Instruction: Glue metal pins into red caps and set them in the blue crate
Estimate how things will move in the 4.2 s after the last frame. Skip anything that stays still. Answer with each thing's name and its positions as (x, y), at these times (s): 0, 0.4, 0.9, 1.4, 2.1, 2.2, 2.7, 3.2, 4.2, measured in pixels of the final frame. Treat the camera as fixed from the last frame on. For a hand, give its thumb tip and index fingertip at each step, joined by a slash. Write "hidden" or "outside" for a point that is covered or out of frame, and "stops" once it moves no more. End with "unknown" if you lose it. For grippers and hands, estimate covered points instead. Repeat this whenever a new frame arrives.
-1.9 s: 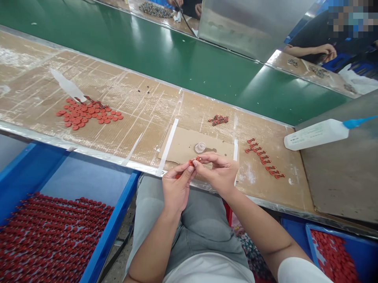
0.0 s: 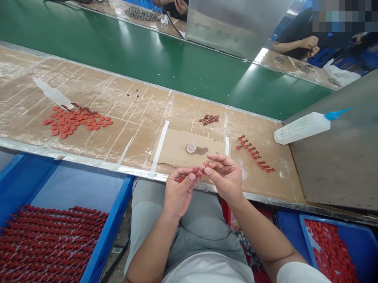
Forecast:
red cap with metal pin: (204, 168) (271, 181) (286, 177) (276, 174) stops
round red cap: hidden (186, 182) (191, 182) (191, 183) (188, 183) (199, 181) (188, 168) (179, 164) (179, 162)
left hand: (194, 174)/(191, 172) (186, 165)/(194, 169) (189, 168)/(197, 168) (185, 166)/(201, 164) (183, 168)/(195, 164) (184, 168)/(192, 164) (187, 171)/(186, 163) (178, 166)/(177, 159) (178, 166)/(177, 158)
right hand: (205, 171)/(208, 157) (271, 184)/(282, 180) (282, 176)/(287, 174) (277, 186)/(284, 179) (195, 197)/(194, 188) (201, 188)/(203, 177) (205, 152)/(207, 147) (201, 120)/(198, 122) (196, 124)/(197, 117)

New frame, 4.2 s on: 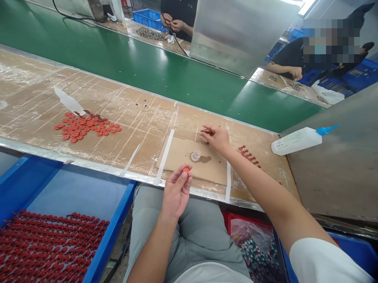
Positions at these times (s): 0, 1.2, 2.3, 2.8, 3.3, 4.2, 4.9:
round red cap: (186, 170) (189, 171) (190, 173) (189, 173) (189, 175) (193, 174) (195, 175)
small metal pin: (202, 131) (200, 150) (195, 170) (193, 170) (193, 172) (198, 172) (201, 173)
left hand: (186, 174)/(184, 166) (188, 174)/(187, 167) (188, 174)/(190, 171) (187, 174)/(188, 171) (188, 176)/(188, 172) (192, 177)/(190, 174) (196, 180)/(193, 174)
right hand: (201, 134)/(202, 128) (202, 153)/(199, 150) (199, 177)/(202, 169) (197, 177)/(198, 171) (196, 178)/(197, 172) (198, 179)/(201, 173) (199, 179)/(202, 174)

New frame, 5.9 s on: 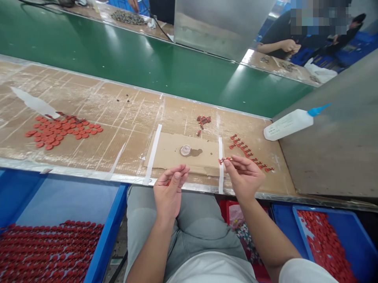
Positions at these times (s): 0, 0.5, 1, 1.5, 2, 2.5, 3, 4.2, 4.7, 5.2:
round red cap: (221, 161) (241, 157) (238, 157) stops
small metal pin: (227, 159) (246, 156) (243, 156) stops
round red cap: hidden hidden (182, 183) (182, 184) (195, 176) (191, 177) (191, 174) (176, 166) stops
left hand: (179, 173)/(179, 168) (181, 169)/(185, 167) (174, 168)/(188, 164) (176, 169)/(192, 164) (187, 176)/(191, 168) (187, 176)/(192, 173) (190, 174)/(193, 170) (174, 169)/(174, 163) stops
right hand: (225, 163)/(230, 157) (243, 159)/(247, 155) (243, 162)/(251, 156) (190, 189)/(185, 181) (199, 178)/(199, 169) (193, 184)/(193, 174) (198, 182)/(193, 176) (198, 135)/(201, 133) (197, 133)/(198, 135) (193, 132)/(192, 129)

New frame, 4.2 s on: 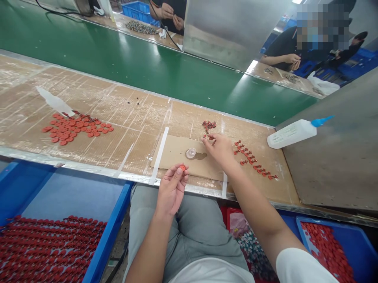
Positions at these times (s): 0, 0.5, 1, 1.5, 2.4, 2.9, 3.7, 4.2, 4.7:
small metal pin: (204, 137) (201, 137) (199, 135) (196, 148) (193, 149) (198, 147) (190, 165) stops
right hand: (204, 139)/(207, 137) (203, 136)/(204, 139) (199, 136)/(198, 133) (197, 150)/(197, 146) (194, 152)/(192, 148) (200, 150)/(202, 144) (191, 172)/(194, 164) stops

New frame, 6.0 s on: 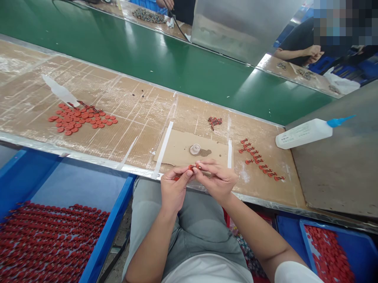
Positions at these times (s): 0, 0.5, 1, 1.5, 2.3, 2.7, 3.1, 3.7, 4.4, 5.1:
round red cap: (191, 167) (195, 168) (198, 168) (199, 168) (281, 187) (275, 183) stops
small metal pin: (197, 166) (202, 165) (206, 167) (207, 165) (288, 188) (281, 184) (277, 182) stops
round red cap: hidden hidden hidden hidden (198, 186) (197, 186) (198, 185) (194, 179) (190, 171) (185, 165)
left hand: (192, 171)/(189, 170) (196, 173)/(193, 170) (200, 176)/(197, 172) (201, 175)/(198, 169) (194, 171)/(206, 169) (194, 170)/(207, 169) (194, 169)/(211, 166) (192, 170)/(206, 170) (187, 172)/(187, 165) (182, 167)/(183, 162)
right hand: (195, 172)/(198, 166) (200, 173)/(204, 165) (203, 173)/(207, 167) (204, 171)/(207, 165) (285, 189)/(291, 186) (277, 184)/(282, 181) (256, 193)/(260, 187) (199, 195)/(192, 190) (207, 162)/(208, 160) (214, 129)/(211, 129)

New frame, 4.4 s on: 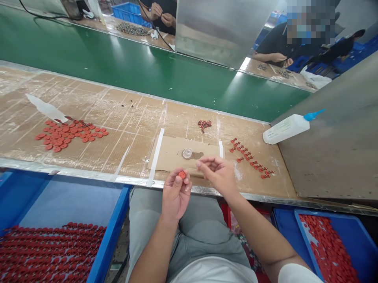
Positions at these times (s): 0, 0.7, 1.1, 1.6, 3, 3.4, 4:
round red cap: (182, 175) (177, 170) stops
small metal pin: hidden (202, 130) (197, 139) (190, 148) (188, 165) (185, 166) (183, 167)
right hand: (198, 164)/(199, 162) (204, 132)/(201, 131) (196, 141)/(197, 137) (191, 150)/(189, 146) (189, 171)/(191, 163) (186, 173)/(188, 165) (184, 174)/(186, 166)

